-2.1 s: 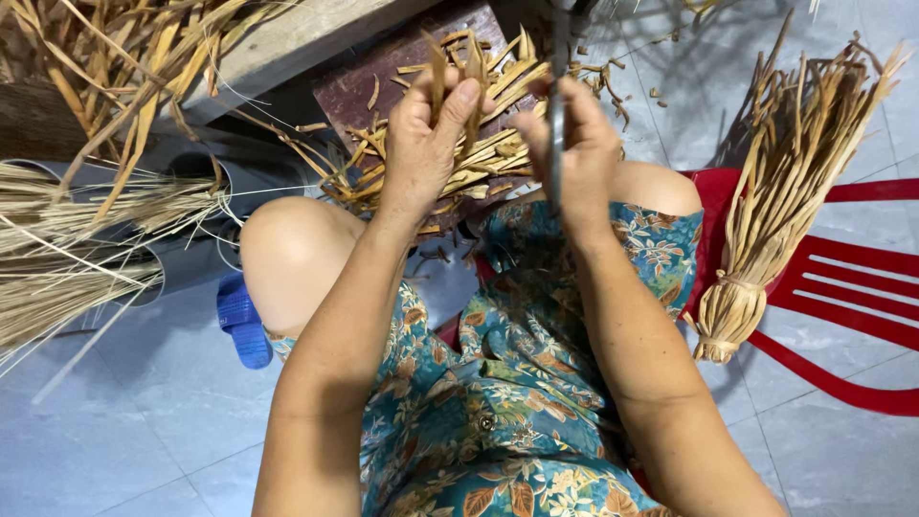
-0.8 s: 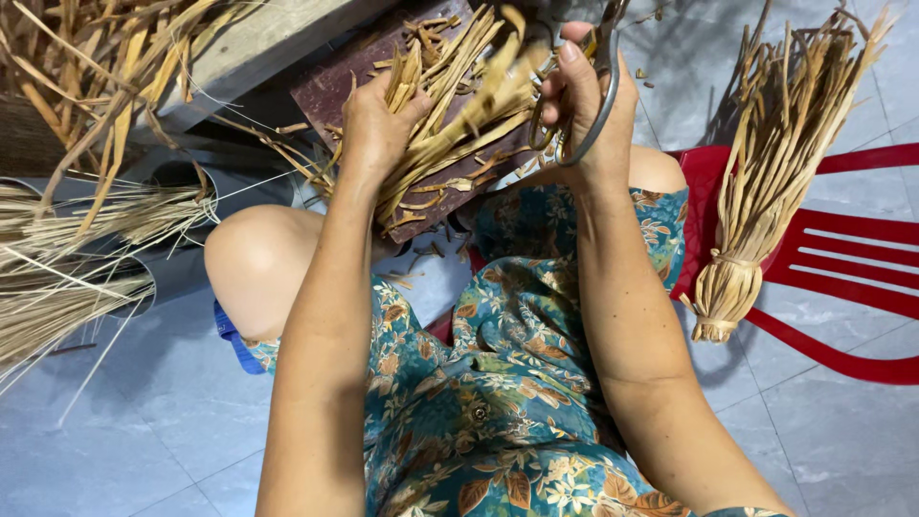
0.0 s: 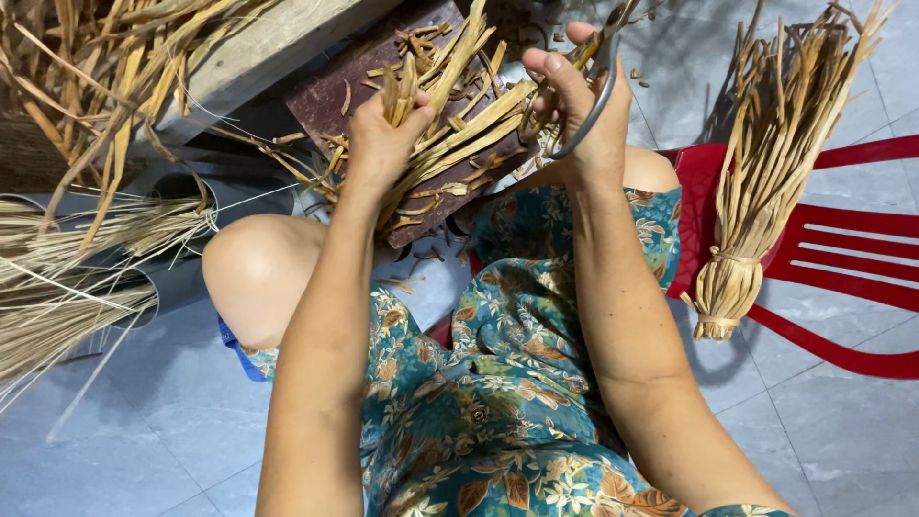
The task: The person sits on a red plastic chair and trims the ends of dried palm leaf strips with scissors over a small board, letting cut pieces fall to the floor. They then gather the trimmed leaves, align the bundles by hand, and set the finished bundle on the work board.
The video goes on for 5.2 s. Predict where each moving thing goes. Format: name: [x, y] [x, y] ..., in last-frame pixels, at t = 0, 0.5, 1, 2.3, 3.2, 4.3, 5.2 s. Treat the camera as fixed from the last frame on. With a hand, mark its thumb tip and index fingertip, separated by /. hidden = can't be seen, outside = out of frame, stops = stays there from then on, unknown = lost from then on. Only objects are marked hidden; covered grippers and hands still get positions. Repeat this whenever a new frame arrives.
large metal scissors: [600, 55] [627, 39] [572, 62] [561, 78] [624, 54] [511, 103] [619, 60]
loose bunch of dried palm leaf strips: [402, 98] [405, 146] [447, 137] [398, 93] [432, 111] [400, 105] [452, 124]
left hand: [432, 107]/[425, 98] [420, 176]/[421, 169] [489, 140]/[477, 95] [412, 82]/[405, 65] [443, 126]/[439, 102] [417, 115]/[414, 95] [458, 143]/[448, 120]
right hand: [555, 58]/[574, 30] [570, 58]/[593, 15] [504, 97]/[545, 42] [530, 108]/[530, 87] [568, 60]/[601, 25] [493, 144]/[502, 107] [603, 47]/[589, 46]

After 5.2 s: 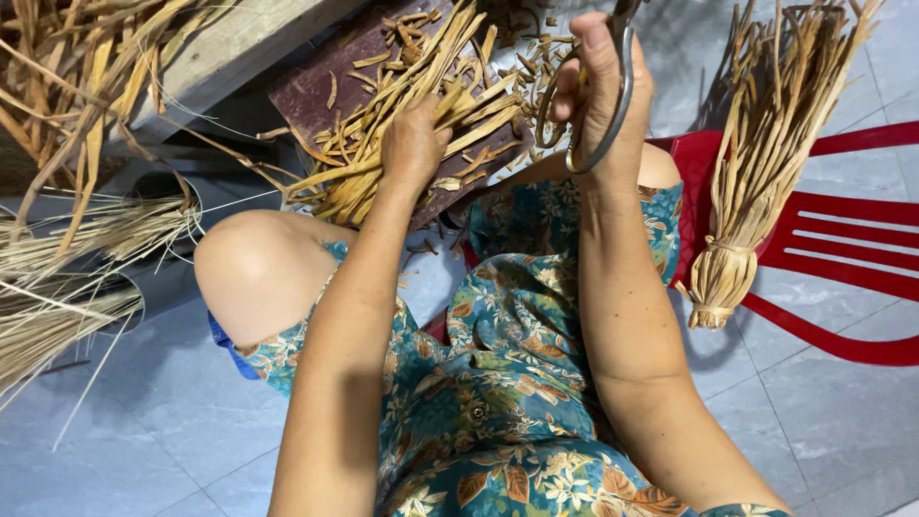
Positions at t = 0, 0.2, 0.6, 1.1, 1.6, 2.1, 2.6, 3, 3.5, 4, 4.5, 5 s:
large metal scissors: [615, 46] [615, 40] [574, 39] [470, 76] [458, 79] [479, 82] [642, 47] [616, 50] [572, 44] [605, 49] [573, 48] [494, 90]
loose bunch of dried palm leaf strips: [442, 112] [419, 92] [429, 107] [385, 93] [393, 87] [398, 86] [460, 118] [434, 107] [420, 97] [477, 119] [429, 90] [384, 91]
left hand: [449, 132]/[438, 108] [441, 97]/[430, 81] [463, 119]/[465, 107] [412, 69]/[412, 67] [427, 74]/[424, 73] [429, 76]/[428, 74] [483, 136]/[468, 111] [451, 125]/[441, 116] [445, 103]/[437, 86] [480, 144]/[462, 117] [447, 97]/[444, 88] [413, 87]/[414, 81]
right hand: [598, 33]/[583, 30] [559, 45]/[592, 12] [515, 68]/[547, 11] [441, 133]/[474, 60] [428, 139]/[456, 74] [447, 112]/[461, 84] [660, 23]/[609, 18] [585, 36]/[589, 13] [529, 54]/[560, 8] [567, 49]/[582, 22] [530, 62]/[554, 32] [471, 149]/[495, 82]

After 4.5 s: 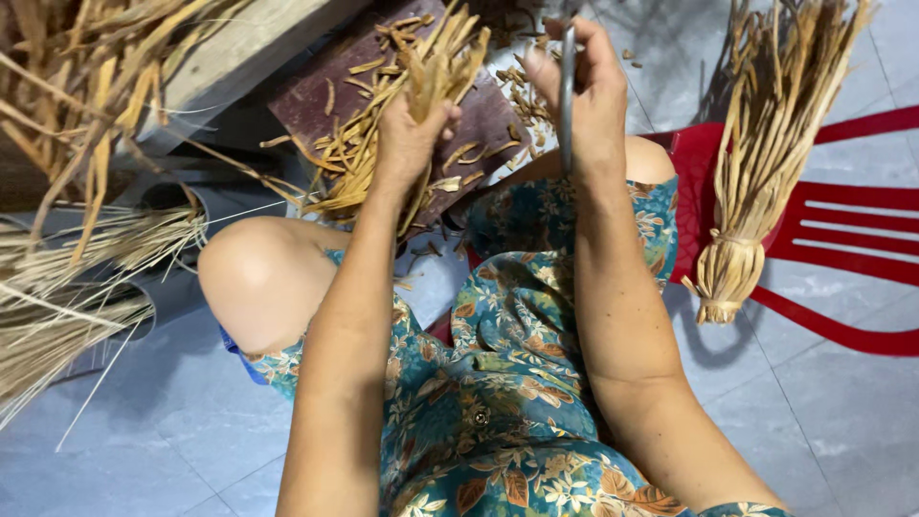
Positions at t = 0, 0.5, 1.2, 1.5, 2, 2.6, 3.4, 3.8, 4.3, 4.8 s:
large metal scissors: [569, 46] [492, 91] [583, 51] [595, 43] [568, 42] [507, 65] [534, 90] [559, 66] [561, 57] [527, 62]
loose bunch of dried palm leaf strips: [428, 93] [384, 96] [413, 88] [444, 93] [435, 106] [426, 109] [400, 88] [422, 79] [420, 136] [434, 125]
left hand: [446, 100]/[443, 92] [411, 91]/[412, 85] [443, 101]/[431, 93] [462, 123]/[447, 102] [456, 127]/[453, 102] [453, 107]/[453, 90] [440, 84]/[413, 66] [435, 95]/[419, 79] [441, 153]/[430, 126] [465, 132]/[464, 115]
right hand: [526, 61]/[548, 31] [470, 150]/[492, 83] [551, 53]/[544, 50] [574, 38]/[560, 39] [520, 54]/[539, 32] [469, 96]/[483, 57] [502, 109]/[510, 104] [532, 76]/[528, 79] [505, 82]/[539, 44] [475, 109]/[501, 51]

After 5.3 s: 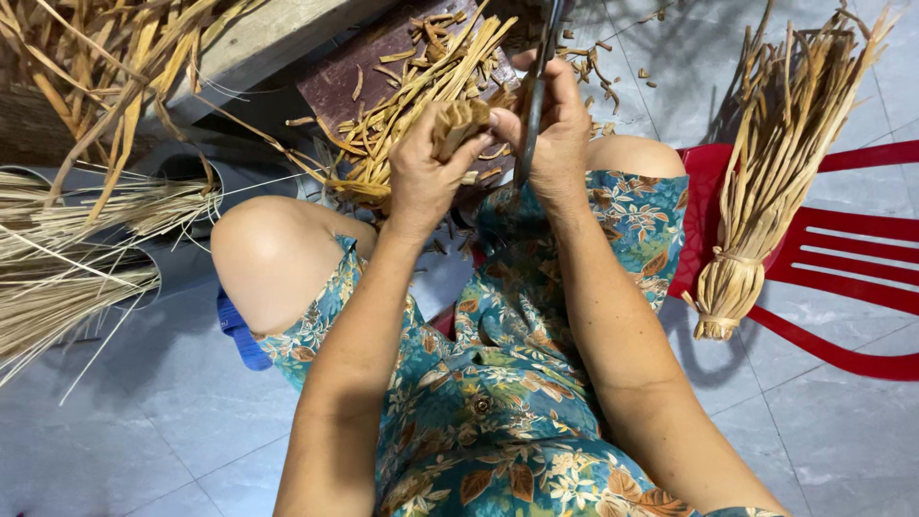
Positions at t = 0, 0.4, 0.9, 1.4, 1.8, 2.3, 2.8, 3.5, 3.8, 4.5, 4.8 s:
large metal scissors: [538, 79] [491, 109] [466, 129] [488, 138] [595, 87] [579, 80] [543, 70] [492, 100] [496, 100] [483, 128] [488, 122]
loose bunch of dried palm leaf strips: [459, 126] [418, 127] [404, 128] [411, 125] [425, 82] [430, 103] [432, 132] [434, 122] [404, 118] [387, 118] [391, 114]
left hand: [482, 138]/[463, 119] [444, 106]/[446, 108] [430, 102]/[431, 101] [440, 103]/[438, 93] [455, 89]/[431, 78] [445, 111]/[434, 113] [459, 149]/[451, 136] [471, 124]/[468, 109] [431, 104]/[435, 106] [421, 107]/[422, 108] [431, 113]/[429, 117]
right hand: [483, 113]/[518, 63] [458, 151]/[490, 85] [441, 174]/[471, 112] [456, 144]/[471, 116] [579, 84]/[564, 79] [545, 90]/[551, 80] [492, 101]/[507, 68] [458, 138]/[476, 102] [471, 153]/[491, 95] [477, 183]/[477, 124] [481, 163]/[482, 139]

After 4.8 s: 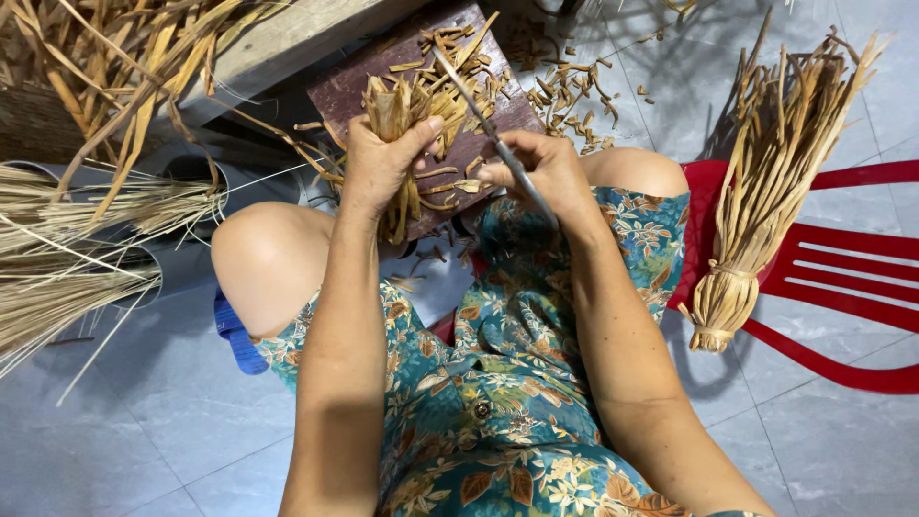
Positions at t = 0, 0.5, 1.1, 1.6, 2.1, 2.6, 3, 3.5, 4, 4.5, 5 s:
large metal scissors: [491, 132] [566, 96] [552, 93] [542, 98] [506, 125] [499, 152] [531, 120] [419, 115] [435, 116] [530, 80] [456, 141]
loose bunch of dried palm leaf strips: [396, 122] [430, 96] [441, 125] [399, 131] [396, 131] [400, 135] [364, 127] [333, 157] [242, 181] [314, 148] [396, 131]
left hand: [436, 122]/[433, 126] [443, 108]/[436, 82] [452, 148]/[451, 122] [436, 129]/[435, 108] [433, 126]/[429, 112] [410, 146]/[417, 113] [392, 120]/[390, 102] [366, 147]/[364, 134] [234, 133]/[217, 134] [342, 134]/[327, 123] [430, 125]/[426, 100]
right hand: [483, 172]/[485, 148] [543, 102]/[535, 98] [521, 101]/[522, 90] [492, 141]/[513, 98] [485, 171]/[492, 127] [492, 194]/[490, 164] [506, 152]/[514, 143] [438, 149]/[431, 102] [455, 145]/[447, 108] [508, 106]/[525, 79] [440, 182]/[453, 141]

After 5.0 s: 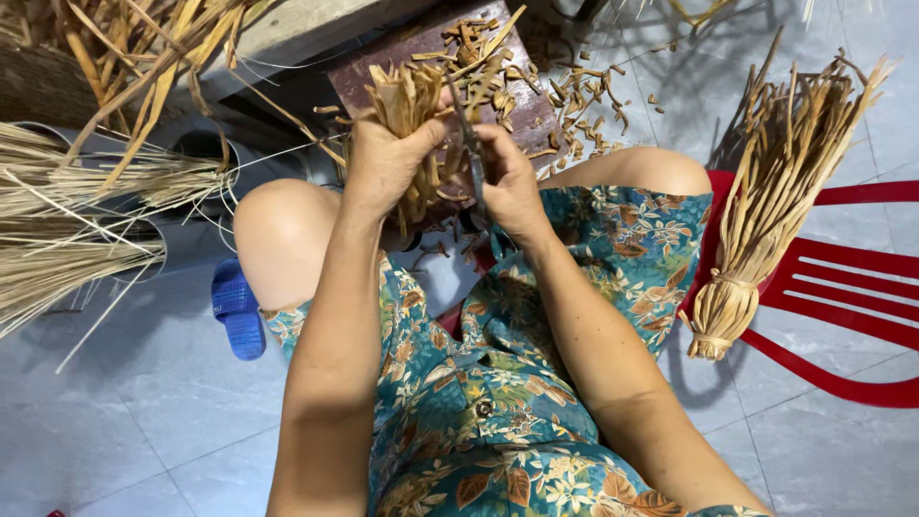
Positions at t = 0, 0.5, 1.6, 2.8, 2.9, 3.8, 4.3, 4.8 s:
large metal scissors: [468, 136] [502, 143] [543, 145] [503, 128] [552, 111] [855, 112] [759, 142] [539, 224]
loose bunch of dried palm leaf strips: [411, 122] [407, 119] [433, 99] [438, 129] [381, 121] [107, 231] [448, 202] [321, 145]
left hand: [446, 119]/[443, 93] [441, 132]/[431, 115] [445, 115]/[432, 92] [474, 134]/[470, 127] [423, 111]/[411, 105] outside [467, 156]/[504, 149] [292, 88]/[292, 59]
right hand: [450, 176]/[465, 137] [472, 179]/[488, 137] [519, 146]/[511, 147] [467, 164]/[484, 135] [504, 137]/[525, 112] [833, 70]/[881, 58] [671, 191]/[697, 121] [512, 254]/[510, 227]

